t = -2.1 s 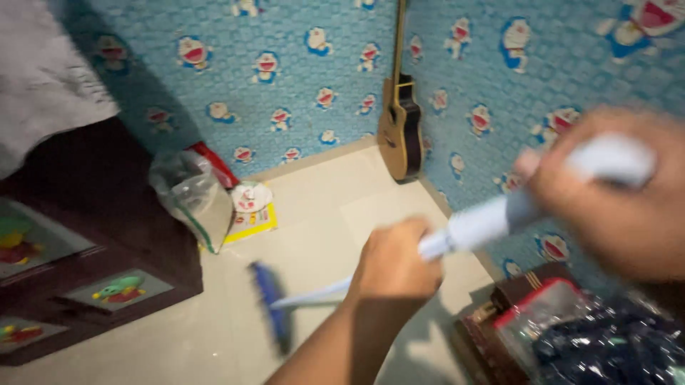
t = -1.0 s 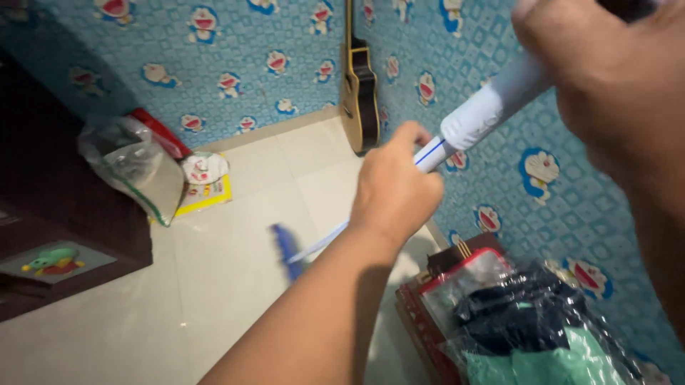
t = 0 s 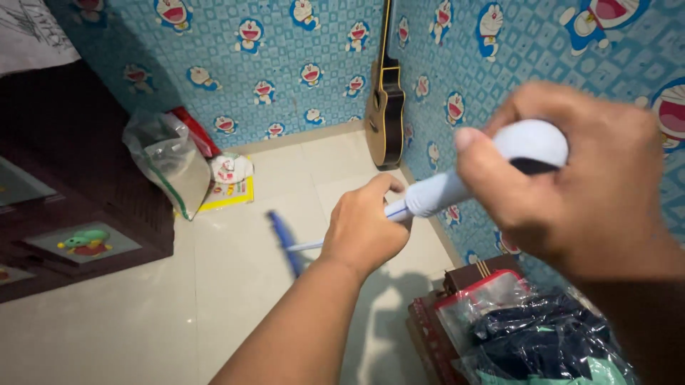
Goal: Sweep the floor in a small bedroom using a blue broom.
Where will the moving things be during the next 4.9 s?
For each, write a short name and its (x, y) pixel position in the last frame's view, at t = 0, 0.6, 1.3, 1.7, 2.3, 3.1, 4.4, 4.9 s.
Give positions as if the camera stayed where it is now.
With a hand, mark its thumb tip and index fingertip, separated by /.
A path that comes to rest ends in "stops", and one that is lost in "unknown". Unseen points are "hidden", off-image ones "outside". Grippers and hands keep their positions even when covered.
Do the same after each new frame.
blue broom: (321, 245) (160, 361) (145, 364) outside outside outside outside outside
left hand: (398, 214)/(398, 197) (239, 330)/(248, 320) (227, 341)/(232, 329) (181, 360)/(191, 344) (187, 356)/(197, 342) (282, 350)/(292, 333) outside outside/(424, 355)
right hand: (458, 146)/(474, 158) (264, 309)/(282, 314) (136, 374)/(168, 374) (192, 362)/(209, 357) (84, 364)/(119, 363) outside outside outside

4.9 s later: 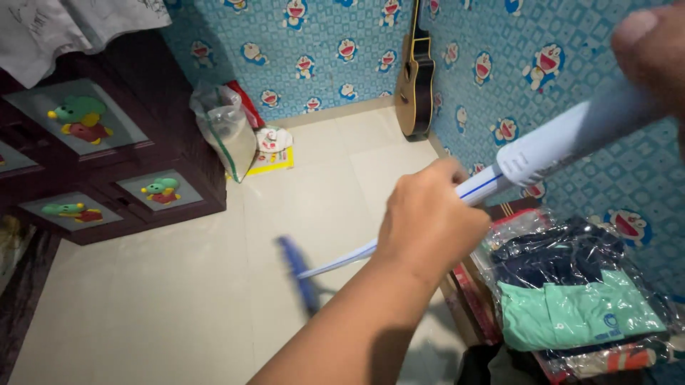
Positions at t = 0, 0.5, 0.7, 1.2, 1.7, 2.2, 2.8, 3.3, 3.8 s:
blue broom: (370, 249) (294, 335) (240, 334) (275, 319) (198, 352) (364, 269) (248, 317) outside outside
left hand: (463, 208)/(459, 192) (362, 298)/(366, 278) (322, 302)/(323, 277) (336, 286)/(339, 282) (288, 309)/(296, 289) (416, 282)/(422, 269) (330, 296)/(331, 288) (269, 370)/(270, 365) (248, 318)/(250, 316)
right hand: (502, 167)/(511, 162) (381, 254)/(403, 266) (362, 265)/(375, 267) (281, 291)/(315, 285) (359, 249)/(373, 252) (368, 243)/(394, 237) (407, 252)/(420, 255) (253, 356)/(276, 352) (216, 285)/(248, 291)

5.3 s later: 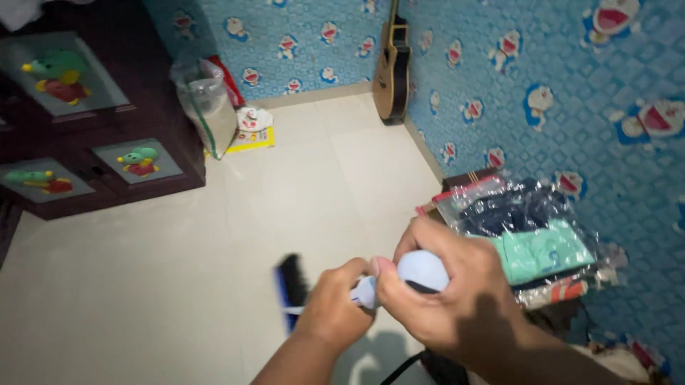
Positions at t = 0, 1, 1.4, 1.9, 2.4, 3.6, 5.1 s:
blue broom: (321, 305) (350, 327) (382, 280) (369, 323) (337, 337) outside outside
left hand: (379, 282)/(376, 275) (411, 314)/(409, 295) (481, 252)/(469, 238) (418, 311)/(413, 304) (437, 303)/(431, 282) outside (301, 378)/(302, 369)
right hand: (373, 268)/(401, 269) (464, 280)/(483, 290) (621, 165)/(639, 183) (425, 307)/(457, 305) (510, 263)/(533, 253) outside (352, 296)/(388, 306)

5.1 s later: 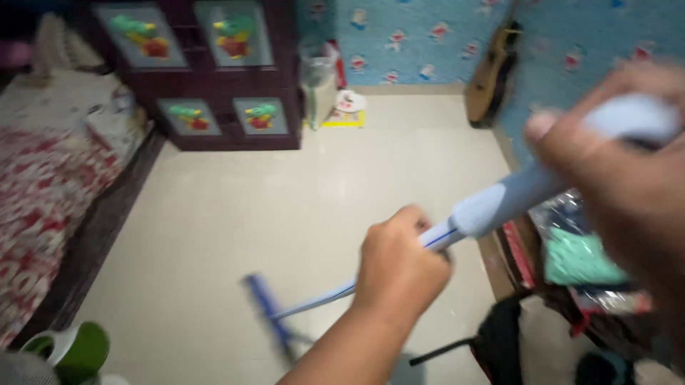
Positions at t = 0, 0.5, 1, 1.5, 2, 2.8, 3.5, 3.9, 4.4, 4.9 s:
blue broom: (351, 289) (512, 335) (554, 327) (538, 351) (511, 313) (327, 370) outside outside outside outside
left hand: (427, 242)/(426, 238) (550, 326)/(540, 319) outside/(679, 313) (575, 344)/(567, 338) (595, 301)/(595, 284) (406, 325)/(406, 322) outside/(294, 381) (308, 361)/(310, 352) outside outside
right hand: (531, 140)/(550, 157) (602, 311)/(641, 325) outside (672, 321)/outside outside (516, 287)/(525, 297) (321, 359)/(343, 376) (303, 360)/(338, 367) outside outside

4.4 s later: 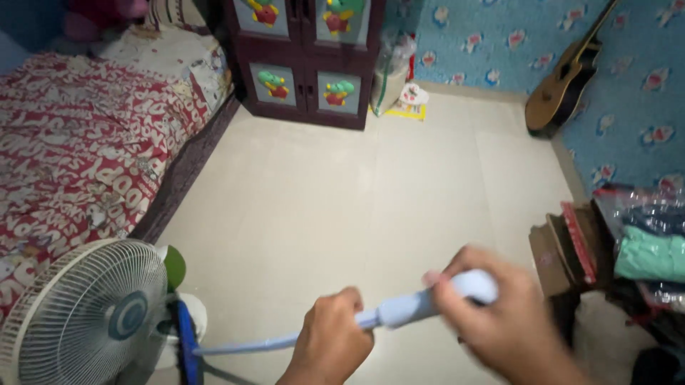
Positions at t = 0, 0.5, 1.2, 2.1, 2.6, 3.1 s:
blue broom: (293, 340) (481, 297) (500, 305) (612, 340) (587, 364) (613, 328)
left hand: (359, 319)/(360, 315) (555, 286)/(532, 288) (595, 292)/(599, 287) outside outside/(642, 377) outside
right hand: (434, 276)/(452, 288) (609, 265)/(648, 262) outside outside outside outside

